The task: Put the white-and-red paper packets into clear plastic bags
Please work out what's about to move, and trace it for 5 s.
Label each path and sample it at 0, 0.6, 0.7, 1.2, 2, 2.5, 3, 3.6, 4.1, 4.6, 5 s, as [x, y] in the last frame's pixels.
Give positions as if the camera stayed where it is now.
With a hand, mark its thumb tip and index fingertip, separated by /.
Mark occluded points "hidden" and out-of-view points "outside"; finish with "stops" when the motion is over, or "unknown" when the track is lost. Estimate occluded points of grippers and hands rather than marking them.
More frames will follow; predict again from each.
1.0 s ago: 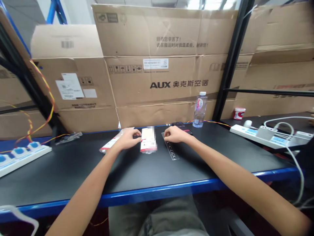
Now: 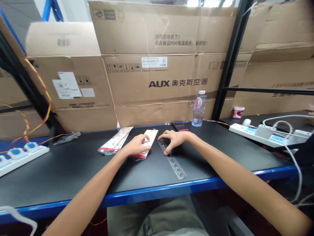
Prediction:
white-and-red packet in clear bag: [146, 144] [151, 144] [150, 144] [148, 144] [146, 144] [147, 143] [151, 144] [150, 143] [153, 137] [153, 138] [152, 140]
clear plastic stencil ruler: [172, 158] [164, 123] [164, 123] [166, 132] [165, 133] [166, 133] [167, 134] hidden hidden hidden hidden
left hand: [150, 147]/[149, 142] [155, 153]/[156, 143] [156, 154]/[155, 142] [150, 152]/[149, 142] [147, 148]/[148, 143] [148, 150]/[148, 144] [150, 150]/[148, 144] [150, 145]/[148, 145] [149, 137]/[148, 142] [148, 137]/[149, 141] [149, 135]/[152, 138]
right hand: [167, 155]/[159, 141] [161, 124]/[168, 111] [163, 121]/[172, 109] [167, 127]/[175, 117] [166, 129]/[174, 121] [167, 129]/[174, 121] [168, 130]/[174, 122] [168, 129]/[175, 122] [161, 130]/[163, 125] [165, 129]/[163, 130] [165, 124]/[165, 123]

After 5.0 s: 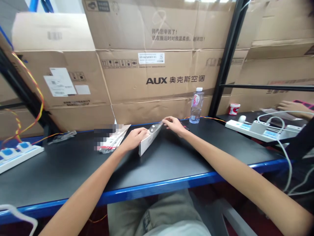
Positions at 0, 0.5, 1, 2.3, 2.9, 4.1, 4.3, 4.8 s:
white-and-red packet in clear bag: [150, 138] [161, 145] [156, 140] [152, 129] hidden [113, 138] stops
left hand: [146, 132]/[150, 135] [153, 137]/[157, 135] [149, 133]/[145, 130] [151, 136]/[151, 132] unknown
right hand: [163, 121]/[163, 120] [155, 128]/[153, 129] [156, 129]/[153, 123] [156, 126]/[161, 121] [156, 136]/[157, 130] [153, 139]/[153, 131] stops

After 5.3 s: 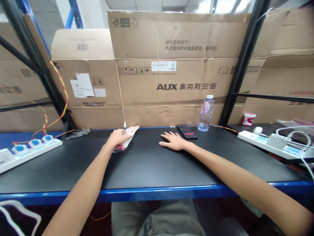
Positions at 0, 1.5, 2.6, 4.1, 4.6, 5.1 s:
white-and-red packet in clear bag: [126, 138] [159, 145] [152, 143] [151, 139] [144, 141] [144, 141]
clear plastic stencil ruler: hidden hidden hidden [155, 144] [171, 138] [170, 136]
left hand: [131, 135]/[128, 134] [161, 150]/[156, 150] [165, 150]/[155, 154] [149, 140]/[147, 141] [148, 145]/[141, 144] [149, 143]/[145, 142]

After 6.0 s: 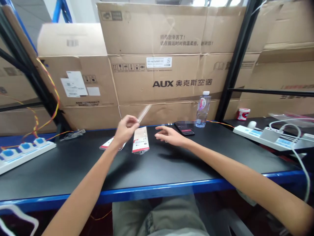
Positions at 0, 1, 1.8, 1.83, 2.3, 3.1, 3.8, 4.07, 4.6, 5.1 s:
white-and-red packet in clear bag: [139, 121] [157, 134] [155, 130] [156, 130] [151, 122] [136, 129] [139, 137] stops
left hand: [138, 126]/[138, 123] [160, 145]/[157, 133] [157, 142]/[153, 129] [157, 143]/[154, 129] [151, 139]/[150, 126] [142, 137]/[137, 131] [143, 139]/[138, 134] [143, 140]/[139, 135] [143, 137]/[139, 135] [143, 140]/[139, 140]
right hand: [158, 136]/[155, 131] [163, 136]/[159, 131] [161, 132]/[166, 119] [161, 132]/[166, 119] [161, 132]/[164, 125] [166, 137]/[165, 134] [163, 142]/[164, 136] stops

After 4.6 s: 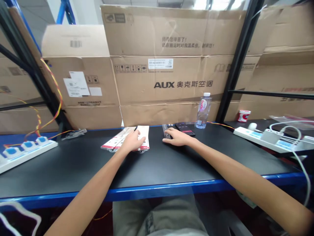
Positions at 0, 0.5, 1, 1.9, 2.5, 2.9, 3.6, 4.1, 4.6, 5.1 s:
white-and-red packet in clear bag: [142, 137] [142, 138] [144, 143] stops
white-and-red packet in clear bag: [117, 139] [117, 139] [119, 138] [158, 128] [156, 132] [156, 130] [153, 121] [140, 131] stops
clear plastic stencil ruler: hidden hidden hidden hidden hidden hidden [160, 134] [167, 132] stops
left hand: [144, 137]/[140, 135] [144, 140]/[140, 140] [130, 132]/[127, 132] [157, 138]/[158, 134] [158, 146]/[158, 136] [156, 138]/[153, 130] [152, 134]/[149, 128] [142, 131]/[135, 132] [143, 133]/[136, 135] [143, 134]/[137, 135]
right hand: [164, 140]/[164, 133] [164, 141]/[164, 135] [164, 139]/[164, 134] [158, 132]/[157, 131] [159, 135]/[157, 131] [159, 131]/[159, 131] [160, 133]/[162, 127] [169, 130]/[170, 127] [170, 132]/[168, 129] [166, 134]/[166, 130]

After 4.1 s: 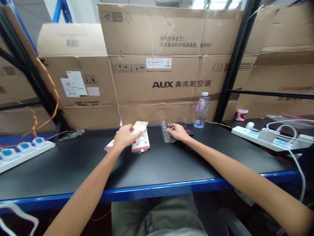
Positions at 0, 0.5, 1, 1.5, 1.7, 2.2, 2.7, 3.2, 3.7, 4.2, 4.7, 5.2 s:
white-and-red packet in clear bag: [138, 131] [139, 133] [139, 133] [140, 134] [140, 134] [138, 133] [140, 139] [140, 139] [140, 139] hidden hidden hidden
white-and-red packet in clear bag: [110, 144] [110, 144] [110, 144] [110, 144] [110, 144] [110, 144] [121, 137] [120, 137] [122, 128] [156, 130] [155, 129] [153, 125]
left hand: [140, 132]/[133, 132] [141, 133]/[134, 135] [141, 134]/[135, 135] [141, 135]/[135, 136] [141, 134]/[135, 136] [143, 131]/[135, 131] [132, 131]/[125, 130] [125, 134]/[121, 133] [125, 129]/[124, 130] [154, 139]/[154, 132] [152, 137]/[150, 130] [150, 136]/[148, 127]
right hand: [168, 129]/[168, 127] [168, 132]/[167, 129] [165, 134]/[165, 130] [165, 134]/[165, 131] [165, 134]/[166, 130] [162, 139]/[163, 132] [157, 143]/[154, 136] [158, 142]/[155, 137] [157, 141]/[154, 136] [159, 134]/[156, 130] [159, 131]/[157, 128] [158, 135]/[159, 132]

